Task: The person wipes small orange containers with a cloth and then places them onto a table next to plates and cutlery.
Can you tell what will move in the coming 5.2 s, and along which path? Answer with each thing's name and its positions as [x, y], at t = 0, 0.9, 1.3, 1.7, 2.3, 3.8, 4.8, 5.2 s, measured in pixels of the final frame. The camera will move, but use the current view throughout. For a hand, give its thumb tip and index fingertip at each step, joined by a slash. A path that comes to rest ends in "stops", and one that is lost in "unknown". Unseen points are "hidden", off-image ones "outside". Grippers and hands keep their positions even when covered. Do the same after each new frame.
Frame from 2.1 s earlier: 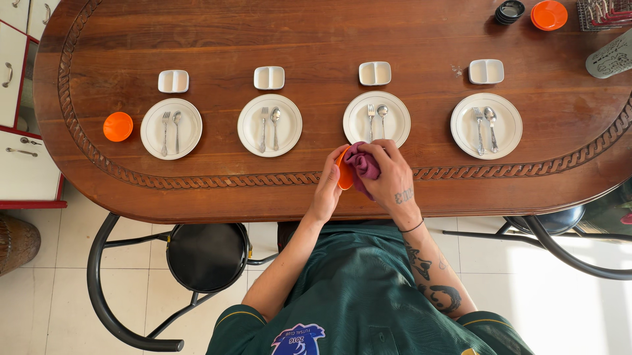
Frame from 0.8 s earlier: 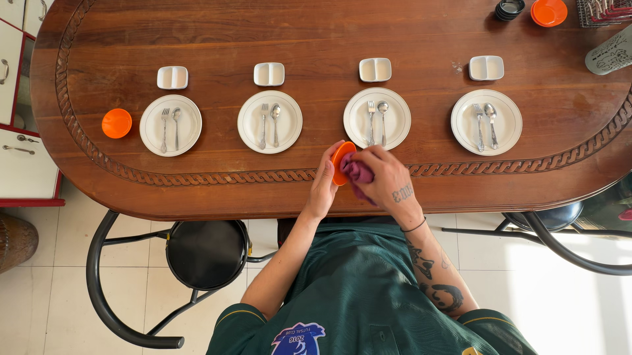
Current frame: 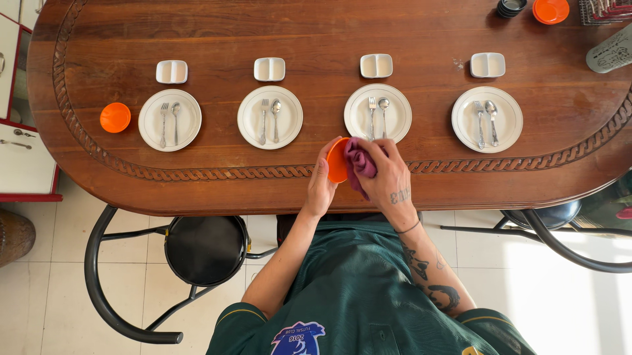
small orange bowl: [340, 160] [338, 169] [344, 168] [333, 165] [336, 173] [339, 185] [332, 177] [336, 171]
purple cloth: [360, 164] [353, 171] [350, 182] [386, 163] [372, 176] [369, 173] [364, 176] [370, 172]
left hand: [320, 159]/[339, 140] [322, 169]/[341, 148] [325, 169]/[343, 149] [302, 163]/[329, 151] [318, 164]/[327, 155] [336, 161]/[338, 164] [316, 156]/[331, 155] [311, 164]/[324, 169]
right hand: [356, 165]/[358, 141] [350, 173]/[352, 149] [346, 184]/[346, 161] [390, 148]/[388, 140] [370, 167]/[368, 160] [358, 171]/[362, 154] [352, 172]/[357, 158] [361, 164]/[370, 152]

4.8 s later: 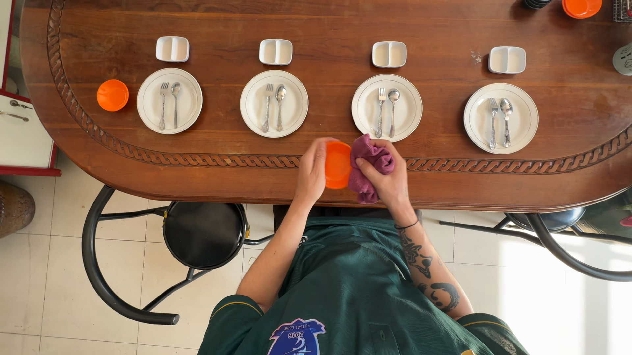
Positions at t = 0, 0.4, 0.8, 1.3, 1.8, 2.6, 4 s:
small orange bowl: [337, 165] [341, 157] [340, 164] [342, 165] [312, 132] [222, 111] [238, 114]
purple cloth: [370, 165] [376, 161] [374, 165] [377, 159] [349, 177] [357, 166] [357, 166]
left hand: [323, 141]/[338, 142] [316, 149]/[329, 155] [322, 143]/[338, 149] [325, 151]/[331, 157] [290, 127]/[303, 134] [216, 125]/[221, 121] [237, 134]/[244, 137]
right hand: [358, 161]/[365, 146] [369, 153]/[379, 141] [361, 161]/[369, 147] [369, 149]/[378, 138] [337, 165]/[346, 153] [252, 117]/[255, 110] [284, 101]/[285, 88]

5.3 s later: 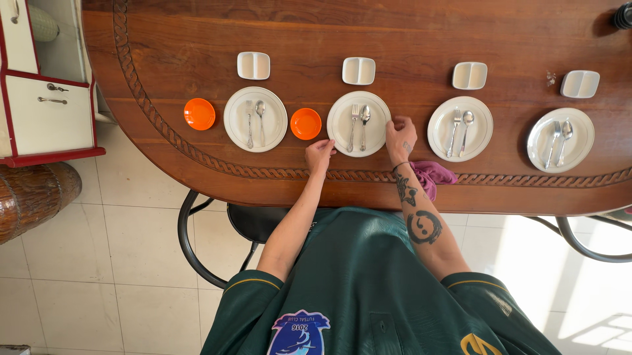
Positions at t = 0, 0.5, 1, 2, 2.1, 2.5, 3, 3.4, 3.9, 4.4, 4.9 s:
purple cloth: [432, 177] [432, 177] [432, 177] [432, 177] [432, 177] [432, 177] [432, 177] [432, 177] [432, 177] [422, 186] [441, 201]
white round plate: [460, 129] [460, 129] [460, 129] [460, 129] [460, 129] [465, 129] [479, 129] [480, 140] stops
white divided sauce dish: [358, 71] [356, 70] [356, 67] [378, 73] stops
white divided sauce dish: [469, 76] [469, 76] [469, 76] [469, 76] [469, 76] [469, 76] [469, 76] [472, 71] [471, 70] [490, 88] [490, 88]
left hand: [333, 139]/[332, 140] [334, 140]/[332, 141] [333, 139]/[331, 140] [361, 167]/[360, 166] [378, 161]/[377, 159] [420, 138]/[411, 139] [422, 142]/[415, 143] [422, 139]/[414, 141] [423, 137]/[415, 139] [418, 187]/[405, 172] [441, 196]/[440, 191]
right hand: [389, 121]/[395, 118] [357, 91]/[363, 52] [362, 87]/[361, 55] [492, 130]/[504, 127] [486, 133]/[489, 132] [475, 140]/[474, 140] [485, 117]/[498, 106] [466, 89]/[477, 56] [470, 88]/[475, 54] [504, 142]/[526, 120] [445, 220]/[447, 183]

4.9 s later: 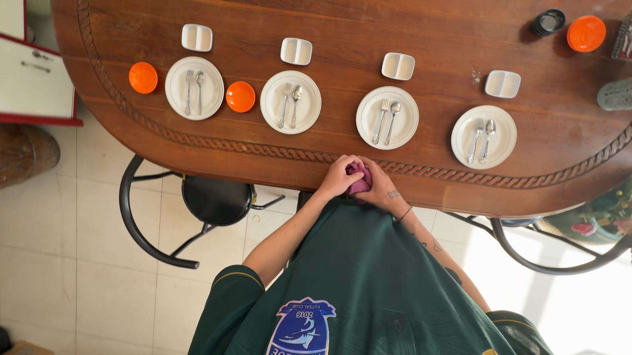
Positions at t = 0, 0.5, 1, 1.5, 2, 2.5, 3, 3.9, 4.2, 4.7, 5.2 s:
purple cloth: [358, 178] [375, 170] [390, 177] [485, 175] [477, 179] [476, 176] [489, 189] [344, 183] [338, 179] [338, 177] [324, 182]
small orange bowl: [587, 33] [587, 33] [587, 33] [587, 33] [570, 29] [558, 41] [422, 159] [316, 195] [309, 190] [302, 185] [295, 172]
left hand: [361, 175]/[361, 170] [371, 173]/[373, 155] [390, 168]/[391, 160] [470, 95]/[472, 94] [535, 44]/[521, 52] [521, 51]/[516, 64] [393, 158]/[392, 164] [317, 184]/[323, 167] [315, 189]/[326, 149] [316, 188]/[323, 149] [302, 176]/[311, 141]
right hand: [355, 194]/[359, 158] [381, 170]/[376, 163] [392, 174]/[392, 163] [492, 175]/[509, 173] [488, 175]/[507, 174] [486, 173]/[505, 173] [495, 185]/[512, 186] [334, 180]/[340, 175] [326, 178]/[331, 155] [322, 173]/[327, 158] [309, 189]/[310, 170]

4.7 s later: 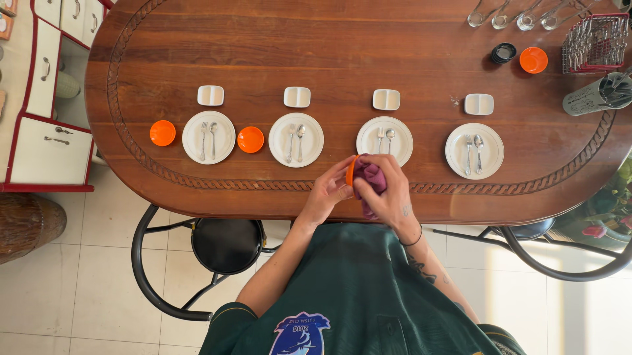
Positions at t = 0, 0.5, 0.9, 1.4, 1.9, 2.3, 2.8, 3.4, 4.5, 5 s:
purple cloth: [370, 183] [357, 189] [368, 188] [378, 178] [375, 180] [369, 194] [374, 181] [370, 190] stops
small orange bowl: [353, 173] [342, 164] [344, 163] [356, 169] [354, 177] [351, 175] [354, 185] [352, 178] [352, 181] [351, 184]
left hand: [356, 190]/[356, 157] [339, 183]/[342, 153] [346, 186]/[345, 149] [356, 194]/[355, 154] [351, 197]/[351, 159] [348, 196]/[347, 161] [348, 193]/[352, 159] stops
right hand: [363, 170]/[366, 155] [352, 186]/[352, 167] [359, 184]/[357, 169] [367, 176]/[369, 160] [368, 180]/[372, 163] [364, 198]/[365, 179] [366, 187]/[371, 166] [365, 193]/[366, 173] [368, 190]/[371, 169] [367, 192]/[370, 170]

